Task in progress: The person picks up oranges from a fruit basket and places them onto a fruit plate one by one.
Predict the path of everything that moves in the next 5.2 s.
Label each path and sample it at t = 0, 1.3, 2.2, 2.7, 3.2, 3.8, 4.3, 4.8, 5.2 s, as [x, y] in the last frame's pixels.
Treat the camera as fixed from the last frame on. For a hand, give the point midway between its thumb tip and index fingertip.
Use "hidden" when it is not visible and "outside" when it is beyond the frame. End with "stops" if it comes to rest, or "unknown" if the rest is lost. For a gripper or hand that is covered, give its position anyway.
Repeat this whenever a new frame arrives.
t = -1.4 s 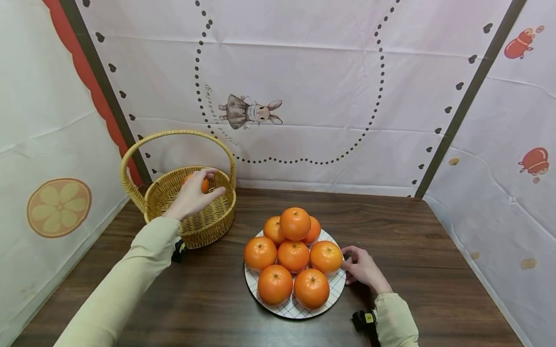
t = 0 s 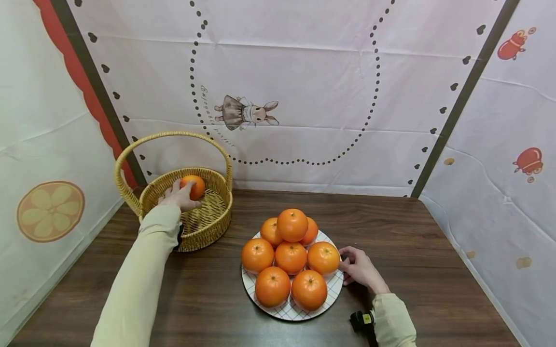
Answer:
orange: [193, 187] [194, 185] [194, 185] [193, 187] [196, 191] [200, 195] [202, 185] [209, 186] [219, 202]

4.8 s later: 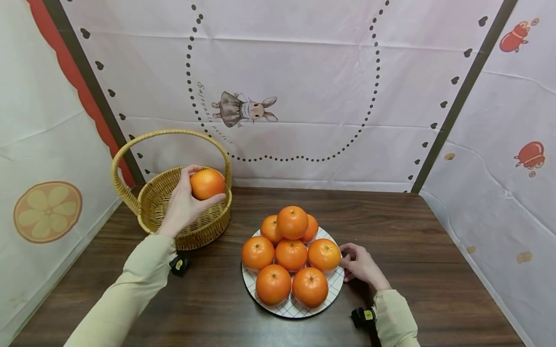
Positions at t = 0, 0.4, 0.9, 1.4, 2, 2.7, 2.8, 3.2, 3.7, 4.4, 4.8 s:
orange: [208, 185] [218, 201] [236, 218] [262, 233] [285, 246] [291, 253] [292, 254] [292, 256] [293, 258] stops
left hand: [203, 182] [216, 198] [232, 214] [256, 231] [280, 244] [283, 251] [284, 251] [285, 252] [286, 254] [286, 259] [286, 259]

